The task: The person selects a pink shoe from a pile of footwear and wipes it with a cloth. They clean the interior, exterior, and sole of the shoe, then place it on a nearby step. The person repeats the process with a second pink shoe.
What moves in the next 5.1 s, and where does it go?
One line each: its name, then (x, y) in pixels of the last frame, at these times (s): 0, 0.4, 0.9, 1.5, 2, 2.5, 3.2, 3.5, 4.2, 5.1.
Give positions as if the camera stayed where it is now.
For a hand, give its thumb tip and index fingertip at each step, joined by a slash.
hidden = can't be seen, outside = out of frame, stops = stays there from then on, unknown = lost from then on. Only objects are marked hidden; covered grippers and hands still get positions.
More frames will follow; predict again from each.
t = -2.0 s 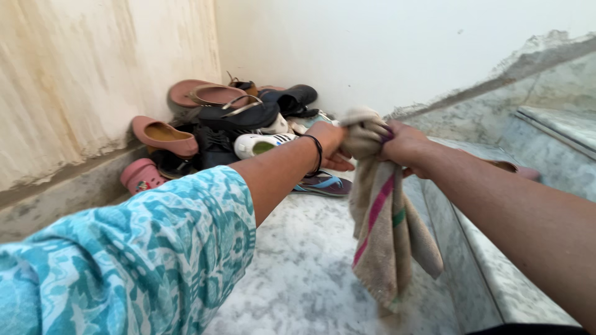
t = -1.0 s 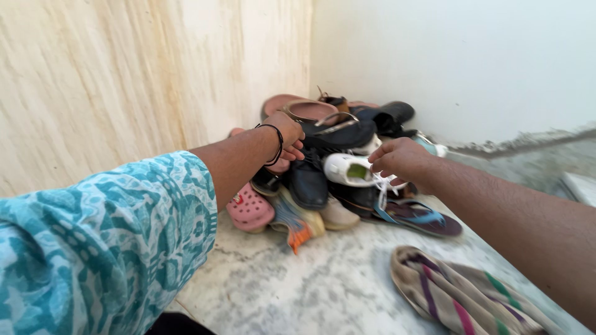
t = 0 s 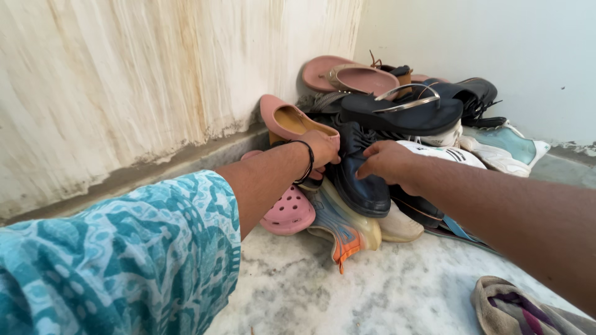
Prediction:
beige striped cloth: (521, 311) (521, 311) (521, 311) (521, 311) (521, 311) outside outside outside outside outside
pink ballet flat: (296, 121) (299, 128) (333, 149) (467, 263) outside outside outside outside outside outside
left hand: (340, 159)/(336, 154) (339, 152)/(325, 141) (367, 188)/(350, 177) (446, 264)/(433, 255) outside/(460, 319) outside outside outside outside outside
right hand: (357, 177)/(363, 155) (360, 195)/(368, 170) (372, 138)/(367, 155) (460, 271)/(443, 268) outside outside outside outside outside outside

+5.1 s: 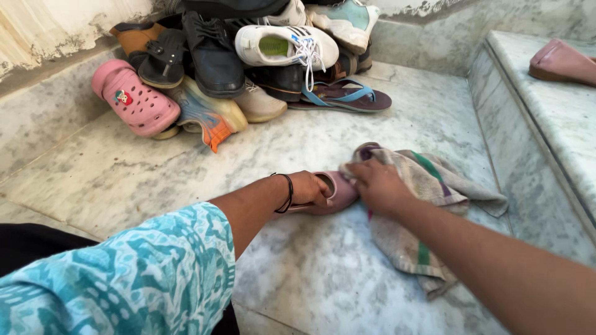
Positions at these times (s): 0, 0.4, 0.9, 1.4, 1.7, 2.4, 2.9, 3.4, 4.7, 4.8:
beige striped cloth: (419, 205) (417, 214) (416, 220) (420, 222) (416, 229) (414, 238) (415, 236) (405, 234) stops
right hand: (358, 184)/(349, 166) (352, 191)/(342, 172) (350, 192)/(344, 176) (358, 194)/(355, 175) (364, 193)/(359, 178) (359, 193)/(354, 181) (360, 195)/(354, 185) (342, 196)/(339, 187) (351, 191)/(345, 183) (355, 188)/(351, 179)

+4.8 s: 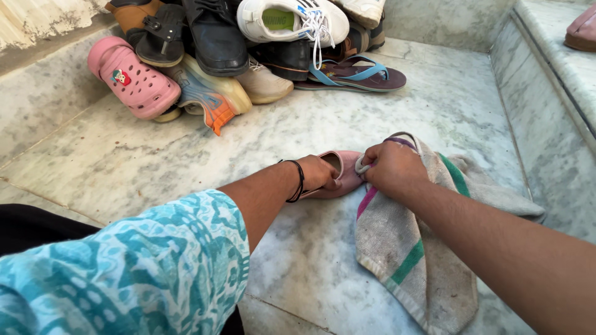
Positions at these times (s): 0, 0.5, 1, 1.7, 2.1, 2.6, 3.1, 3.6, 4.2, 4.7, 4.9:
beige striped cloth: (421, 223) (419, 226) (418, 227) (417, 174) (403, 180) (393, 171) (384, 163) (389, 166) (400, 172) (385, 176) (394, 181)
pink ballet flat: (332, 176) (328, 179) (323, 175) (311, 202) (311, 202) (309, 196) (322, 196) (326, 203) stops
left hand: (334, 190)/(338, 190) (336, 193)/(332, 190) (334, 170)/(335, 167) (400, 84)/(397, 94) (357, 116)/(356, 125) (308, 165)/(301, 167) (309, 172)/(313, 168) (311, 172)/(303, 168) (306, 173)/(315, 172) (304, 171)/(310, 167) (306, 177)/(311, 173)
right hand: (368, 175)/(363, 165) (354, 186)/(353, 176) (368, 178)/(372, 163) (417, 95)/(420, 83) (406, 142)/(405, 122) (330, 179)/(322, 163) (342, 177)/(310, 170) (336, 189)/(317, 172) (336, 188)/(333, 179) (347, 188)/(314, 186) (340, 194)/(342, 191)

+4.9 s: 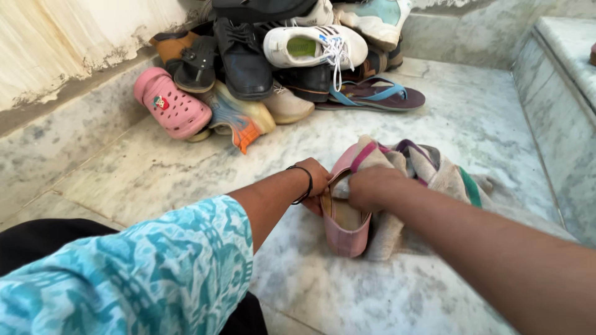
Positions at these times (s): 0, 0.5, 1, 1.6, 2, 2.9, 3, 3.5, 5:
beige striped cloth: (414, 186) (406, 181) (416, 181) (426, 187) (402, 198) (412, 192) (414, 192) (410, 200) (422, 186)
pink ballet flat: (346, 207) (346, 202) (354, 193) (348, 173) (346, 172) (355, 172) (349, 171) (340, 171) (341, 166)
left hand: (328, 180)/(333, 178) (324, 178)/(331, 175) (334, 175)/(327, 177) (347, 147)/(326, 154) (351, 129)/(372, 153) (363, 123)/(375, 149) (359, 117)/(379, 149) (338, 132)/(361, 153) (356, 132)/(353, 166)
right hand: (361, 197)/(363, 195) (360, 189)/(330, 176) (372, 184)/(354, 177) (352, 173)/(347, 167) (355, 160)/(346, 153) (379, 159)/(367, 143) (360, 167)/(348, 151) (397, 149)/(398, 157) (371, 151)/(373, 158)

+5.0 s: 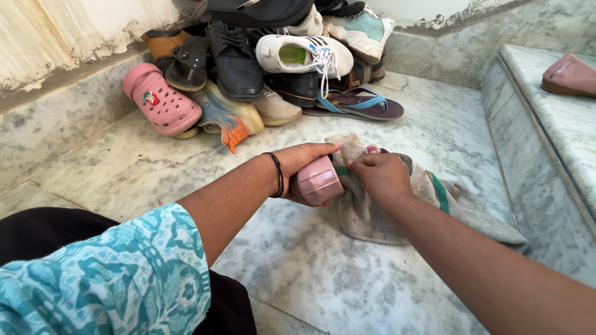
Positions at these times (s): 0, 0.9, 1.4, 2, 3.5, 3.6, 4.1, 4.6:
beige striped cloth: (396, 197) (395, 201) (388, 202) (382, 212) (394, 215) (395, 215) (389, 222) (387, 215)
pink ballet flat: (323, 177) (327, 189) (322, 190) (322, 188) (326, 200) (325, 199) (316, 202) (319, 190)
left hand: (337, 146)/(334, 178) (350, 179)/(341, 190) (344, 182)/(338, 195) (342, 179)/(340, 186) (353, 206)/(334, 189) (357, 196)/(335, 187) (349, 190)/(331, 186) (337, 201)/(313, 170)
right hand: (351, 164)/(352, 171) (344, 173)/(354, 160) (338, 179)/(355, 157) (340, 178)/(361, 175) (377, 168)/(368, 158) (379, 168)/(369, 159) (364, 174)/(354, 163) (367, 171)/(360, 158)

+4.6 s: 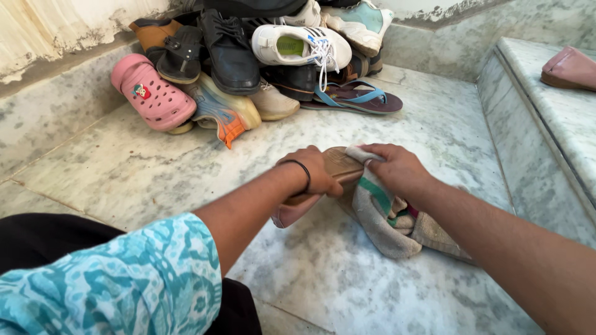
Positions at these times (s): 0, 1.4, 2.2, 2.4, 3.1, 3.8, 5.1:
beige striped cloth: (386, 209) (382, 201) (383, 195) (388, 198) (379, 201) (377, 199) (357, 201)
pink ballet flat: (319, 184) (341, 157) (351, 153) (360, 157) (347, 158) (328, 178) (315, 171)
left hand: (337, 196)/(312, 164) (334, 184)/(332, 143) (348, 179)/(344, 137) (350, 184)/(352, 134) (343, 187)/(334, 143) (357, 164)/(354, 156) (314, 133)/(325, 117)
right hand: (367, 166)/(360, 152) (364, 148)/(361, 131) (373, 142)/(374, 125) (382, 146)/(380, 133) (368, 149)/(369, 135) (371, 145)/(367, 134) (335, 152)/(323, 137)

